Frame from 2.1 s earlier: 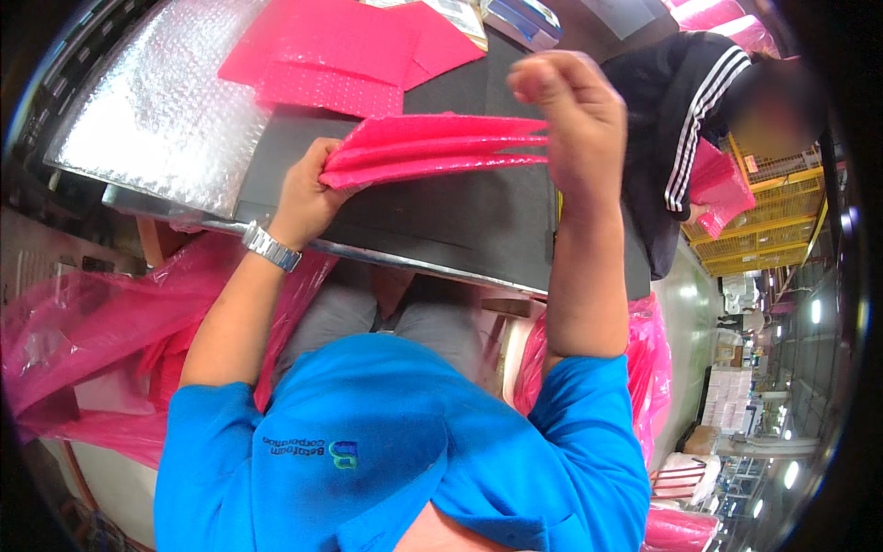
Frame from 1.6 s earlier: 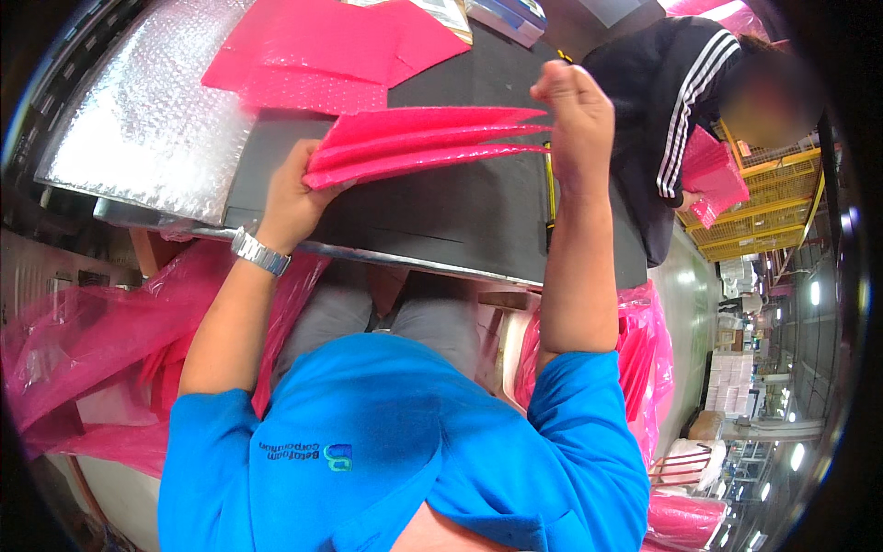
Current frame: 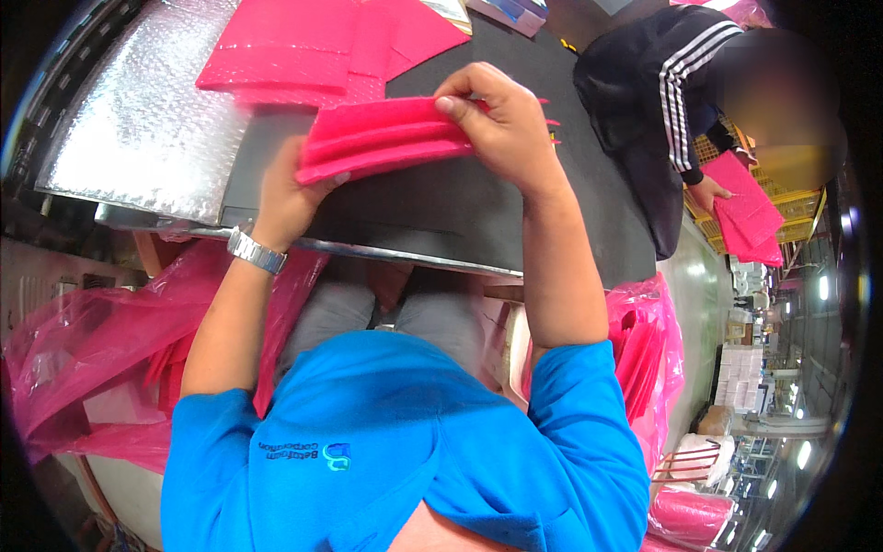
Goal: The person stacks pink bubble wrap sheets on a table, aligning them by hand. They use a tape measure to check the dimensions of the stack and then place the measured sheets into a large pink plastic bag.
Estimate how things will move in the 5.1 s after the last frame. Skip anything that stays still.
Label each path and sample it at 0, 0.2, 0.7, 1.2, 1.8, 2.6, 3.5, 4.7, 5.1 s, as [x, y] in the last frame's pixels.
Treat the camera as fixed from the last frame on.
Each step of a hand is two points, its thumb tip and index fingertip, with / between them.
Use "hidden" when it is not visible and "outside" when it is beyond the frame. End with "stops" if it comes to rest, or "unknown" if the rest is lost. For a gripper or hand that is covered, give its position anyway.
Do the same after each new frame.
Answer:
thin stack of pink bubble wrap pouches: [407, 135] [418, 136] [401, 134] [442, 125] [397, 65] [368, 60] [368, 198] [370, 210] [369, 210]
yellow and black tape measure: [563, 230] [563, 230] [563, 230] [563, 230] [563, 230] [563, 230] [561, 229] [541, 236] [541, 237]
left hand: [348, 173]/[328, 143] [352, 174]/[333, 147] [351, 171]/[332, 147] [336, 168]/[324, 145] [287, 83]/[292, 65] [277, 105]/[304, 104] [303, 159]/[299, 116] [305, 168]/[312, 132] [306, 168]/[310, 135]
right hand: [452, 98]/[456, 96] [508, 72]/[498, 81] [447, 43]/[433, 63] [322, 186]/[334, 178] [498, 187]/[492, 206] [464, 204]/[463, 208] [553, 228]/[570, 205] [544, 248]/[540, 225] [545, 248]/[542, 225]

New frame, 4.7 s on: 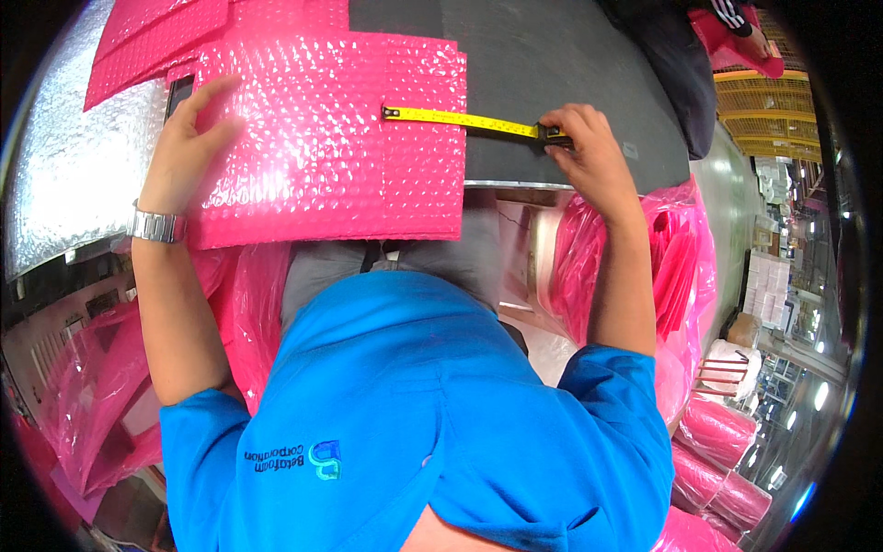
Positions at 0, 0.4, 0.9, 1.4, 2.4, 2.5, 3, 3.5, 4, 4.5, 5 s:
thin stack of pink bubble wrap pouches: [328, 141] [329, 140] [333, 128] [473, 98] hidden hidden hidden hidden hidden hidden hidden
yellow and black tape measure: [552, 134] [553, 135] [573, 127] [572, 111] stops
thick stack of pink bubble wrap pouches: [186, 30] [186, 30] [186, 30] [186, 30] [186, 30] [186, 30] outside outside outside outside [411, 18]
left hand: [236, 121]/[236, 78] [237, 120]/[236, 82] [230, 120]/[187, 68] [269, 140]/[240, 65] [331, 149]/[331, 107] [315, 136]/[313, 97] unknown
right hand: [558, 149]/[549, 121] [560, 149]/[551, 122] [567, 136]/[574, 108] [563, 187]/[565, 126] [641, 219]/[641, 211] [590, 184]/[598, 170] [450, 58]/[477, 29] outside [430, 10]/outside [428, 36]/outside [479, 22]/outside

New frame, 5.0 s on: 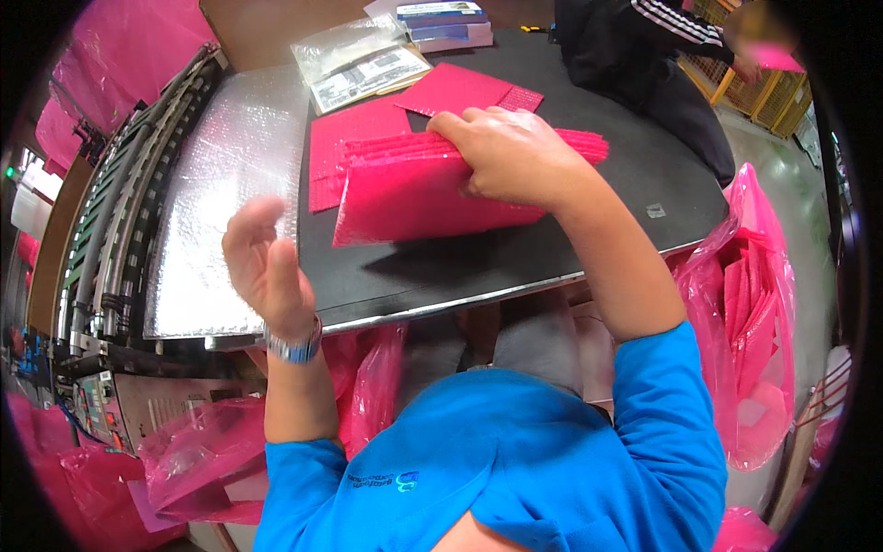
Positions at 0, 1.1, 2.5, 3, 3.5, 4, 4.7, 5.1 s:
thick stack of pink bubble wrap pouches: [441, 182] [436, 176] [427, 146] [429, 153] [437, 160] [398, 65] [441, 111] [444, 123]
left hand: [286, 252]/[244, 211] [388, 238]/[330, 175] [381, 220]/[342, 199] [386, 223]/[348, 200] [390, 224]/[350, 199] [406, 186]/[371, 166] [401, 190]/[364, 173] [402, 199]/[361, 181]
right hand: [475, 176]/[454, 132] [464, 173]/[399, 114] [441, 119]/[444, 123] [459, 101]/[465, 112] [464, 119]/[457, 105] [427, 46]/outside [274, 447]/[262, 445] [284, 417]/[274, 409]

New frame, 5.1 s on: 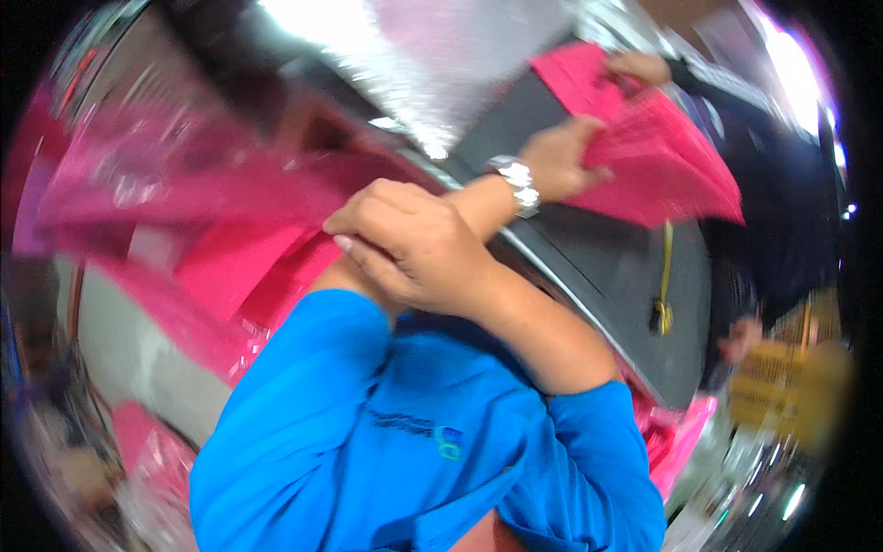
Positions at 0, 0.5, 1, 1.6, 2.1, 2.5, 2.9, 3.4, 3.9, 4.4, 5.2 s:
thick stack of pink bubble wrap pouches: [655, 166] [655, 181] [644, 176] [647, 182] [646, 193] [647, 183] [640, 183] [651, 190] [652, 184] [638, 179] [653, 169]
left hand: [615, 181]/[599, 129] [563, 171]/[555, 126] [553, 170]/[551, 135] [575, 177]/[570, 131] [569, 176]/[571, 133] [576, 182]/[577, 134] [580, 184]/[579, 135] [584, 184]/[581, 139] [585, 180]/[582, 134] stops
right hand: [350, 240]/[346, 219] [748, 220]/[754, 206] [741, 175]/[731, 178] [697, 167]/[696, 165] [698, 161]/[694, 168] [701, 180]/[701, 185] [701, 147]/[695, 153] [678, 129]/[678, 143] [662, 129]/[659, 129] [693, 126]/[682, 142] [655, 156]/[661, 165]

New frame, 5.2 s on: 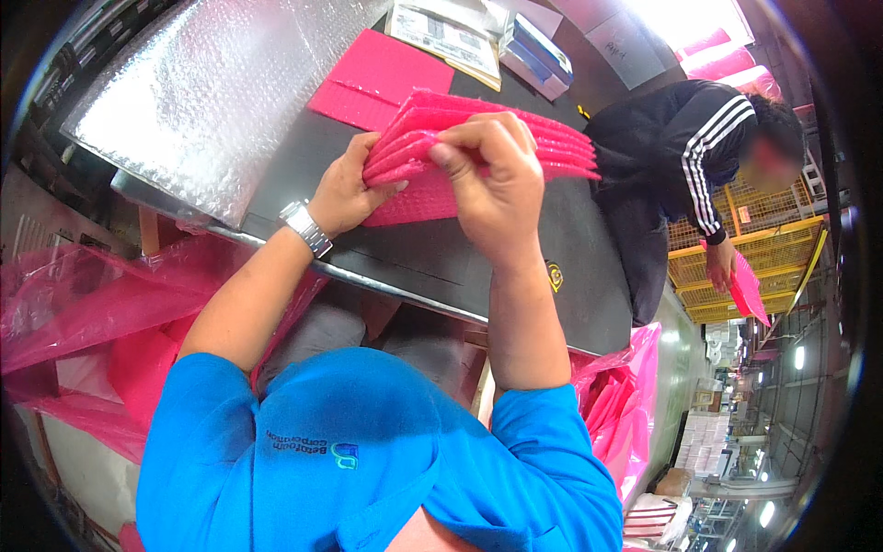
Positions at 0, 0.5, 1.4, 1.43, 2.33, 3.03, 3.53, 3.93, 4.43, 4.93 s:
thick stack of pink bubble wrap pouches: [462, 149] [466, 148] [461, 152] [461, 154] [463, 174] [427, 103] [451, 90] [504, 123] [489, 135] [477, 140]
left hand: [402, 181]/[384, 138] [402, 180]/[383, 135] [395, 181]/[383, 140] [395, 181]/[383, 139] [386, 187]/[393, 150] [364, 156]/[336, 122] [420, 168]/[377, 125] [506, 191]/[475, 121] [506, 113]/[466, 128] [505, 58]/[472, 73]
right hand: [437, 141]/[453, 145] [421, 178]/[435, 168] [544, 154]/[542, 151] [524, 147]/[525, 146] [478, 110]/[484, 118] [532, 161]/[521, 175] [467, 148]/[437, 129] [498, 145]/[473, 128] [506, 155]/[489, 132] [513, 163]/[500, 134]

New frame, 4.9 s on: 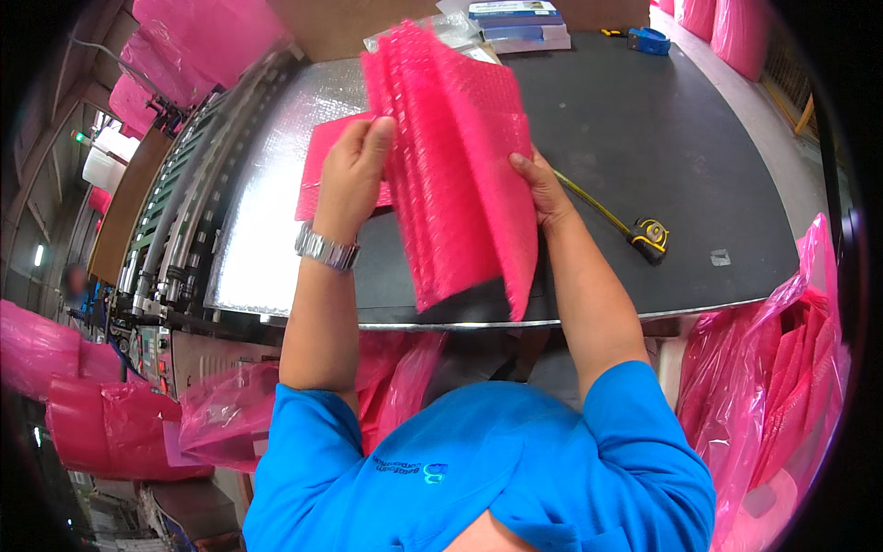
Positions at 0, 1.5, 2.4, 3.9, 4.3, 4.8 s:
thick stack of pink bubble wrap pouches: [453, 168] [454, 172] [456, 160] [508, 137] [495, 140] [446, 164]
left hand: [373, 116]/[384, 137] [390, 123]/[375, 125] [381, 171]/[380, 188] [175, 371]/[171, 363] [165, 369]/[164, 367] [272, 329]/[232, 259]
right hand: [514, 155]/[502, 133] [510, 156]/[505, 129] [503, 148]/[507, 131] [549, 146]/[541, 138] [537, 148]/[536, 136] [487, 165]/[515, 127]

